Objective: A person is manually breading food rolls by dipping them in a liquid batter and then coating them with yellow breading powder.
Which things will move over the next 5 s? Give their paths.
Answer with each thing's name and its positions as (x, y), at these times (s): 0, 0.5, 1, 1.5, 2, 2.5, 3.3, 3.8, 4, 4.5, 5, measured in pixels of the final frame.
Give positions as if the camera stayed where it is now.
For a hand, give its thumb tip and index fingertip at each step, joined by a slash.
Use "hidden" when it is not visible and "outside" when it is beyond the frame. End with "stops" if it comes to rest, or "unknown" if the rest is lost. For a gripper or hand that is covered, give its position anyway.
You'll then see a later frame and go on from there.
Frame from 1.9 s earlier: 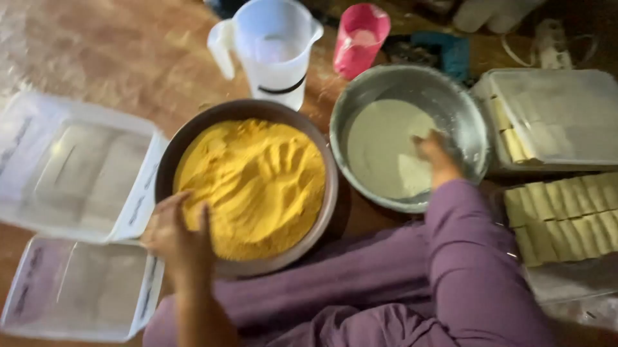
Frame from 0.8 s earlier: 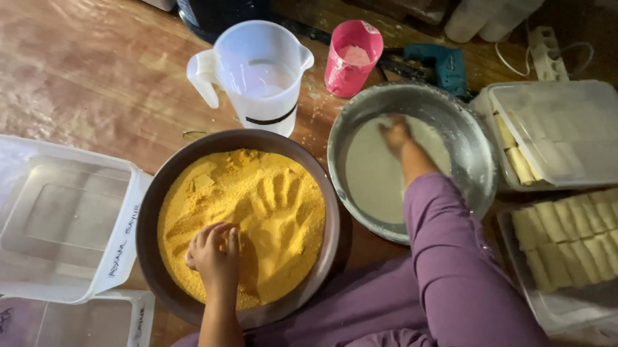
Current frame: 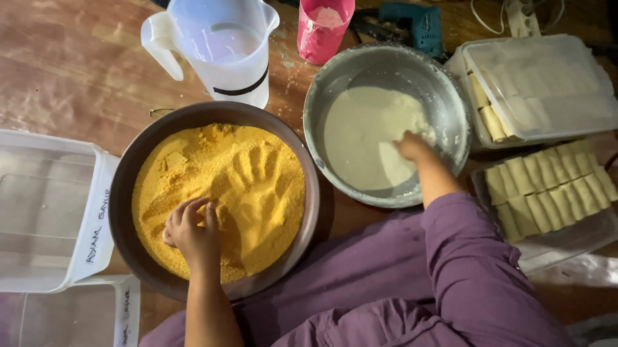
left hand: (211, 205)/(208, 203) (209, 209)/(206, 206) (212, 206)/(209, 203) (210, 207)/(209, 203) (210, 204)/(210, 202) (209, 205)/(209, 203) (222, 248)/(223, 242) (217, 226)/(219, 223) (208, 218)/(207, 215) (197, 221)/(176, 215) (198, 223)/(194, 219)
right hand: (393, 141)/(405, 138) (342, 173)/(338, 163) (394, 139)/(409, 139) (348, 165)/(341, 157) (356, 95)/(368, 86) (338, 169)/(336, 172) (417, 151)/(417, 151) (359, 177)/(347, 176) (371, 134)/(374, 132) (352, 148)/(345, 135) (392, 125)/(403, 142)

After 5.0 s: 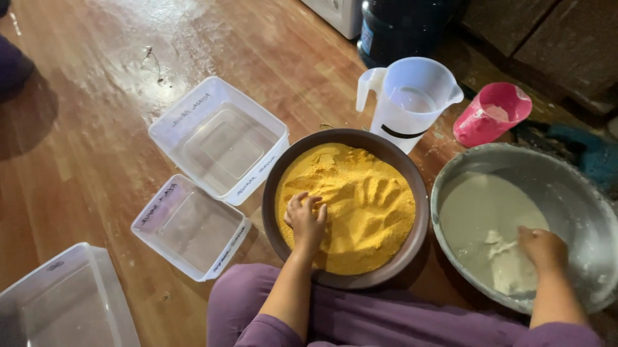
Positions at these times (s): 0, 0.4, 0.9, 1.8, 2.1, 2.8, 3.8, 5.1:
pale food roll: outside outside outside outside outside (525, 238) (533, 220) (373, 236)
left hand: (324, 206)/(322, 202) (325, 205)/(320, 200) (333, 204)/(329, 199) (335, 209)/(334, 207) (348, 214)/(346, 211) (337, 211)/(334, 205) (346, 219)/(342, 209) (368, 230)/(347, 207)
right hand: (521, 226)/(526, 248) (466, 254)/(476, 260) (538, 213)/(531, 219) (592, 248)/(590, 243) outside (520, 246)/(530, 239) (522, 213)/(531, 208) outside

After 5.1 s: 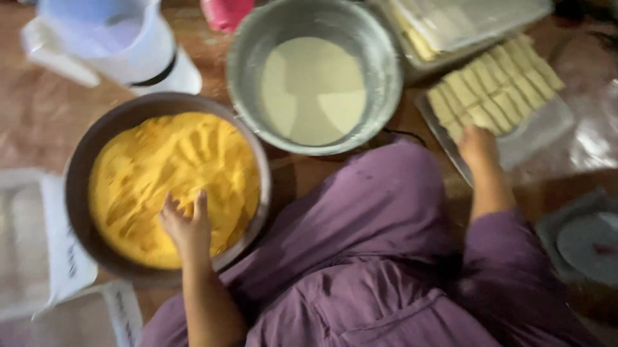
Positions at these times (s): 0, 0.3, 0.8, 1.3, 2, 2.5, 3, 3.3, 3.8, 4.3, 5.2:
pale food roll: (196, 200) (196, 200) (165, 215) (197, 216) (187, 207) (200, 211) (178, 208) (66, 270) (110, 335) (112, 339) outside
pale food roll: (458, 133) (457, 130) (394, 64) (332, 81) (325, 83) (324, 84) (323, 86) (329, 87) (339, 83) (338, 109) (305, 84)
left hand: (204, 196)/(167, 195) (153, 207)/(157, 203) (190, 213)/(161, 214) (176, 190)/(166, 190) (152, 182)/(162, 175) (220, 209)/(197, 202) (192, 203)/(137, 192) (90, 260)/(60, 265) (121, 337)/(108, 334) (127, 327)/(107, 334) (181, 201)/(170, 195)
right hand: (460, 140)/(466, 138) (451, 139)/(466, 129) (389, 62)/(394, 46) (323, 79)/(329, 67) (317, 85)/(324, 68) (315, 86)/(321, 70) (317, 88)/(319, 80) (324, 89)/(334, 89) (332, 79)/(332, 76) (335, 107)/(338, 93) (287, 90)/(296, 61)

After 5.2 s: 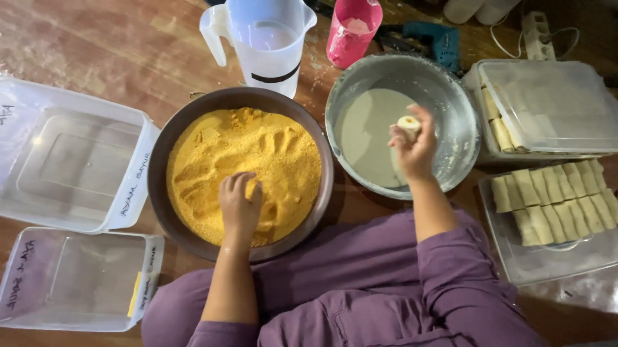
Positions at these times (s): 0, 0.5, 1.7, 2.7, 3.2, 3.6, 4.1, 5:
pale food roll: (408, 128) (360, 144) (259, 189) (257, 195) (260, 189) (267, 190) (256, 185) (256, 166)
pale food roll: (526, 227) (526, 227) (526, 227) (455, 172) (418, 142) (408, 144) stops
left hand: (260, 185)/(255, 175) (261, 192)/(250, 185) (234, 194)/(233, 169) (275, 193)/(257, 190) (236, 175)/(229, 169) (274, 199)/(263, 187) (270, 178)/(233, 160) (261, 163)/(228, 149)
right hand: (394, 127)/(412, 107) (353, 160)/(350, 131) (535, 217)/(554, 215) unknown

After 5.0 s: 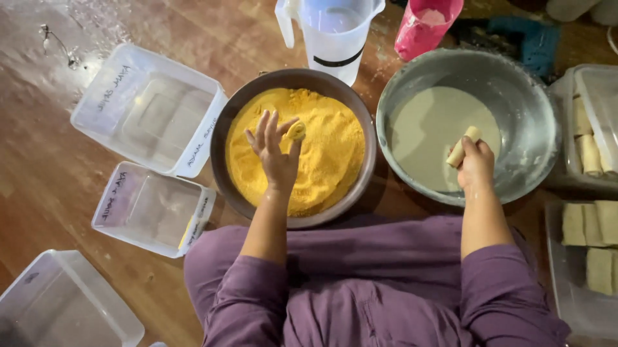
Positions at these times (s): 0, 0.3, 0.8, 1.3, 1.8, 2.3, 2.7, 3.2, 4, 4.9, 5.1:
pale food roll: (295, 133) (246, 141) (170, 225) (179, 231) stops
pale food roll: (464, 147) (463, 150) (474, 156) (459, 155) (441, 133) (444, 126) (440, 150) (291, 172) (291, 172) (295, 158) (301, 163)
pale food roll: (599, 271) (599, 271) (599, 271) (599, 271) (599, 271) (599, 271) (599, 271) (599, 271) (597, 258) (549, 166) (481, 141)
left hand: (302, 134)/(275, 113) (243, 143)/(210, 123) (172, 219)/(169, 211) (182, 226)/(178, 220) (177, 188)/(151, 176) (288, 156)/(284, 147) (311, 170)/(313, 153) (290, 156)/(287, 160) (271, 142)/(267, 143) (281, 148)/(284, 135) (311, 166)/(296, 159)
right hand: (465, 137)/(472, 136) (467, 140)/(469, 145) (483, 142)/(480, 142) (460, 144)/(470, 144) (445, 129)/(441, 124) (441, 115)/(444, 117) (439, 149)/(446, 139) (308, 164)/(306, 158) (588, 267)/(605, 261) (557, 161)/(566, 153) (483, 136)/(489, 131)

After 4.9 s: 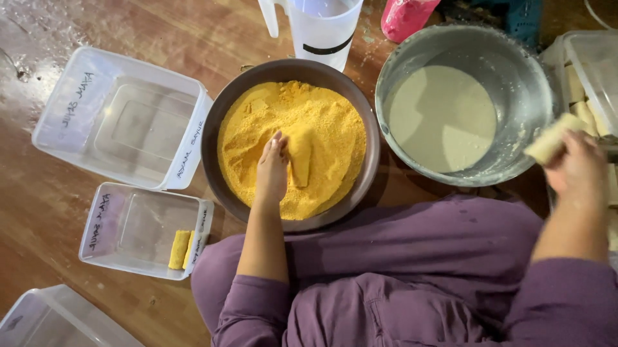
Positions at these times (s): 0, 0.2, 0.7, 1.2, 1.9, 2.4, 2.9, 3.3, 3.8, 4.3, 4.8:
pale food roll: (300, 159) (305, 163) (305, 162) (306, 163) (267, 135) stops
pale food roll: (554, 139) (485, 120) (430, 136) (444, 125) (464, 108) (335, 169) (309, 180) (304, 183) (313, 181) (317, 163) (305, 141)
pale food roll: hidden hidden hidden hidden hidden hidden hidden hidden hidden (617, 181) (450, 144)
left hand: (283, 150)/(283, 135) (315, 165)/(298, 160) (297, 142)/(279, 133) (312, 176)/(298, 173) (271, 155)/(243, 147) (292, 175)/(270, 167) (312, 188)/(293, 177) (279, 161)/(268, 164) (318, 192)/(311, 180) (312, 174)/(318, 159) (296, 145)/(280, 131)
right hand: (562, 133)/(568, 124) (487, 115)/(491, 109) (427, 129)/(432, 122) (434, 120)/(429, 124) (459, 115)/(471, 110) (341, 171)/(332, 155) (410, 128)/(411, 117) (552, 128)/(559, 126) (598, 191)/(613, 185) outside (445, 137)/(452, 130)

